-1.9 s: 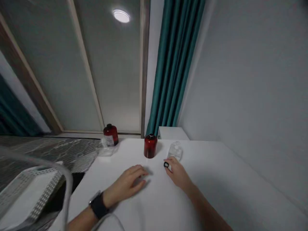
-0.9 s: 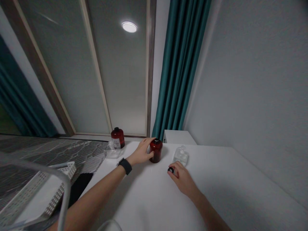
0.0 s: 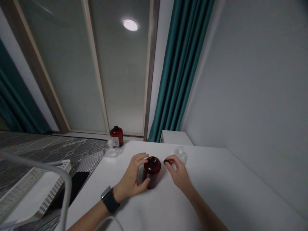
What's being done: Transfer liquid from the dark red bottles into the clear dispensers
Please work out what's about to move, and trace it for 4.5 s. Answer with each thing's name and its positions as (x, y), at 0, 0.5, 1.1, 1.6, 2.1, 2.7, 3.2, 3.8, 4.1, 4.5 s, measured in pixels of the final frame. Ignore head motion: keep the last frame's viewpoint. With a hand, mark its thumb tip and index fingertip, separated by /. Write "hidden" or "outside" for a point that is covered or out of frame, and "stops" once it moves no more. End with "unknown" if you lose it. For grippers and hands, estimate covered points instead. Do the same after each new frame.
small black bottle cap: (167, 162) (152, 159) (154, 160) (155, 160) (155, 161) stops
left hand: (147, 177)/(149, 162) (144, 178)/(151, 168) (145, 177)/(152, 168) (145, 177)/(152, 168) (145, 177)/(152, 167) (145, 178)/(152, 168) (145, 177)/(152, 167) (146, 178)/(153, 168) (146, 174)/(152, 169) (154, 165)/(155, 162)
right hand: (167, 162)/(166, 161) (157, 159)/(153, 159) (157, 164)/(155, 161) (158, 166)/(156, 161) (158, 165)/(157, 157) (157, 165)/(156, 155) (157, 166)/(157, 155) (157, 166)/(157, 153) (150, 177)/(158, 153) (150, 178)/(159, 151)

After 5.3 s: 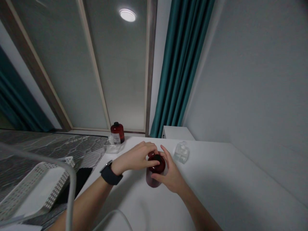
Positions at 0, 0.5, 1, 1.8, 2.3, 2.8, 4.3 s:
dark red bottle: (155, 171) (157, 170) (156, 172) (156, 160) (157, 162) (157, 162) (156, 143)
small black bottle cap: (157, 158) (159, 157) (158, 158) (158, 150) (160, 151) (159, 151) (157, 133)
left hand: (160, 161)/(155, 159) (163, 161)/(156, 157) (162, 163)/(155, 159) (160, 153)/(157, 150) (161, 154)/(160, 148) (144, 163)/(147, 158) (145, 164)/(148, 163)
right hand: (152, 175)/(160, 145) (152, 175)/(162, 144) (153, 178)/(160, 144) (157, 167)/(164, 145) (157, 165)/(164, 145) (156, 164)/(163, 145) (159, 158)/(160, 147)

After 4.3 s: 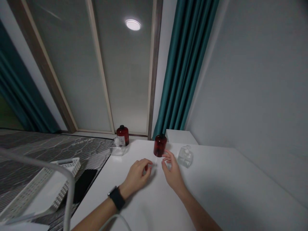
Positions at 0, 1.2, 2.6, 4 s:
dark red bottle with white label: (123, 136) (123, 136) (133, 149) (163, 169)
small black bottle cap: (122, 127) (122, 127) (134, 139) (165, 157)
clear pump dispenser: (118, 148) (115, 147) (117, 148) (148, 163)
left hand: (150, 167)/(152, 166) (121, 148)/(113, 142) (116, 151)/(115, 144) (144, 166)/(146, 155)
right hand: (163, 161)/(164, 151) (133, 143)/(130, 139) (133, 147)/(135, 136) (164, 169)/(165, 155)

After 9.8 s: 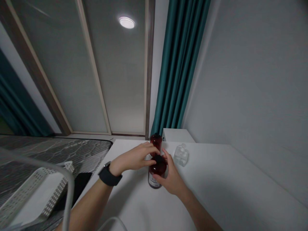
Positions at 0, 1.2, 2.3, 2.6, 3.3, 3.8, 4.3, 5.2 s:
dark red bottle with white label: (157, 172) (157, 172) (157, 173) (157, 173) (157, 173) (157, 173) (157, 173) (160, 165)
small black bottle cap: (159, 159) (158, 154) (165, 159) (166, 160) (190, 155) (187, 155) stops
clear pump dispenser: (148, 158) (148, 158) hidden hidden (140, 162) (141, 162) (141, 161) (142, 165)
left hand: (155, 162)/(159, 158) (159, 158)/(160, 153) (161, 162)/(166, 156) (162, 163)/(168, 157) (141, 162)/(145, 154) (137, 165)/(140, 156) (139, 161)/(139, 150) (142, 170)/(143, 155)
right hand: (155, 175)/(162, 149) (155, 174)/(162, 149) (169, 162)/(167, 160) (168, 162)/(168, 156) (189, 158)/(188, 154) (186, 157)/(187, 152) (188, 160)/(187, 155) (159, 165)/(164, 145)

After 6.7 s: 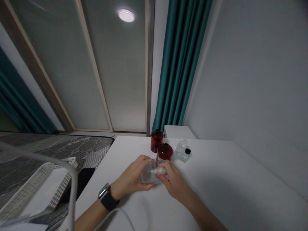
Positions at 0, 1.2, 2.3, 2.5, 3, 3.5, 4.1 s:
right hand: (158, 173)/(157, 170) (165, 170)/(163, 155) (168, 169)/(168, 154) (163, 174)/(164, 156) (163, 172)/(164, 157) (158, 175)/(161, 158) (160, 175)/(159, 161)

